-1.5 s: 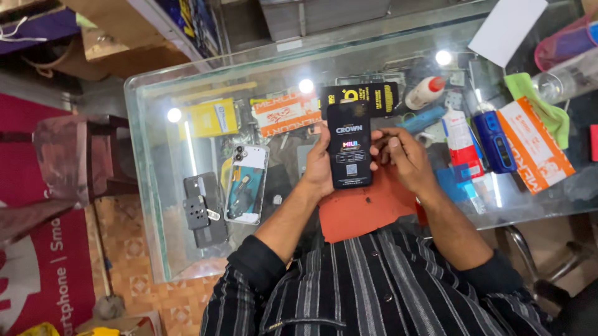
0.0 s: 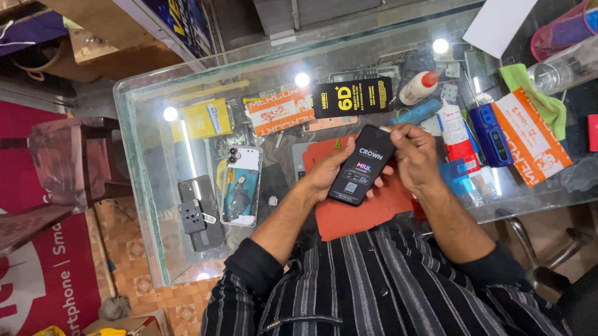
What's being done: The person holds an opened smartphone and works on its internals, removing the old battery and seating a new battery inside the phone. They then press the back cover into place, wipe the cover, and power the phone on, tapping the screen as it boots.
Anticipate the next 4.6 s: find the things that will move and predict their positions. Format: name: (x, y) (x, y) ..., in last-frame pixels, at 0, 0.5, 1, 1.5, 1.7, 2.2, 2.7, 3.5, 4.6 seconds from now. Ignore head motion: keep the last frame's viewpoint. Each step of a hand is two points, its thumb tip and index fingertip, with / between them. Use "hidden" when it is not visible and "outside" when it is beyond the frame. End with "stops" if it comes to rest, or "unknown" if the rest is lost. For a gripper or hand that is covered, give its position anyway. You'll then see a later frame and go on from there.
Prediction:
black smartphone with CROWN screen film: (362, 165) (365, 169) (362, 160) (354, 150) (356, 151) (348, 136) (349, 126) (334, 125) (341, 127)
left hand: (350, 138)/(384, 149) (352, 141)/(382, 158) (341, 131)/(384, 143) (327, 127)/(369, 127) (328, 128)/(368, 130) (314, 115)/(358, 105) (313, 114)/(359, 101) (291, 117)/(341, 96) (298, 118)/(348, 95)
right hand: (398, 132)/(393, 136) (379, 146)/(382, 134) (412, 125)/(387, 125) (376, 152)/(381, 116) (369, 151)/(369, 122) (385, 157)/(382, 138) (355, 171)/(345, 149) (364, 180)/(359, 159) (372, 176)/(366, 149)

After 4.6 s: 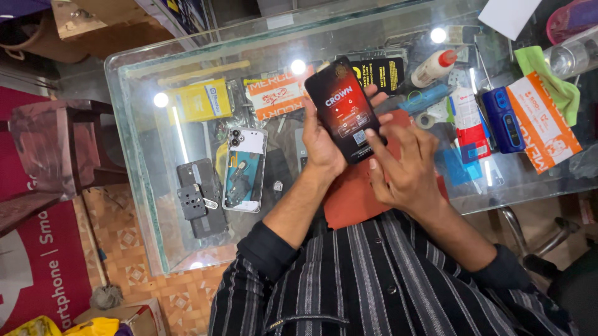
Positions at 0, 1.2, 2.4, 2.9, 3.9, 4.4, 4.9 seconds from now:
black smartphone with CROWN screen film: (345, 110) (349, 117) (333, 111) (333, 110) (348, 115) (361, 121) (356, 121)
left hand: (300, 100)/(353, 77) (308, 105)/(358, 82) (290, 105)/(333, 75) (288, 105)/(332, 75) (309, 108)/(356, 83) (326, 112)/(380, 101) (319, 111)/(368, 91)
right hand: (376, 162)/(371, 133) (371, 155)/(361, 128) (368, 173)/(361, 149) (369, 172)/(362, 149) (360, 158)/(354, 133) (369, 148)/(364, 123) (370, 156)/(363, 133)

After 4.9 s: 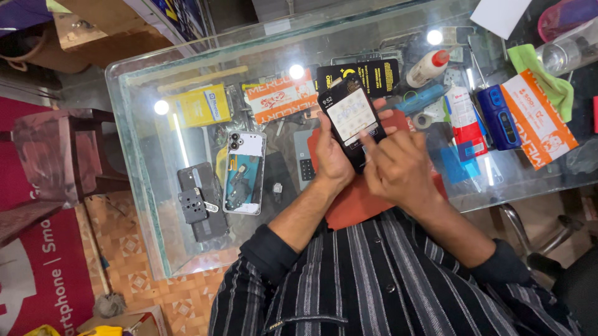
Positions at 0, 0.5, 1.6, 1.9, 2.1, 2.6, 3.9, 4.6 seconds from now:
black smartphone with CROWN screen film: (354, 122) (357, 121) (372, 133) (373, 135) (372, 137) (340, 115) (342, 119) (365, 135)
left hand: (316, 113)/(365, 93) (319, 114)/(369, 94) (343, 120)/(374, 112) (346, 120)/(375, 114) (347, 120)/(375, 116) (299, 107)/(345, 82) (303, 109)/(349, 87) (342, 119)/(369, 111)
right hand: (368, 157)/(361, 134) (363, 155)/(356, 132) (384, 136)/(373, 104) (381, 136)/(374, 101) (382, 133)/(372, 98) (367, 170)/(353, 144) (362, 167)/(350, 138) (375, 136)/(365, 104)

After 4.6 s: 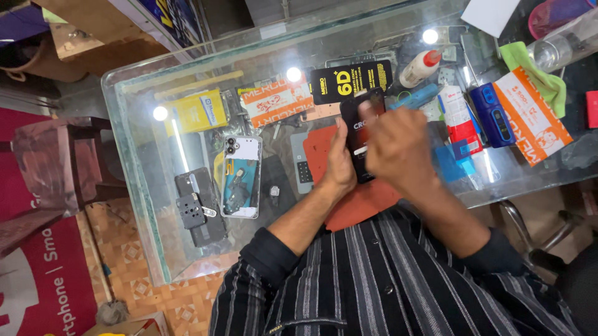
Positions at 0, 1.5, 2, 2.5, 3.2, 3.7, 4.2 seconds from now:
black smartphone with CROWN screen film: (362, 136) (384, 126) (354, 133) (348, 137) (347, 141) (349, 155) (350, 156)
left hand: (338, 121)/(364, 112) (335, 123)/(353, 106) (314, 116)/(361, 101) (310, 118)/(363, 110) (310, 123)/(358, 112) (345, 128)/(337, 122) (346, 127)/(339, 120)
right hand: (371, 137)/(360, 105) (395, 145)/(396, 132) (372, 152)/(370, 142) (373, 151)/(366, 146) (368, 160)/(365, 152) (371, 170)/(373, 161) (368, 148)/(366, 149)

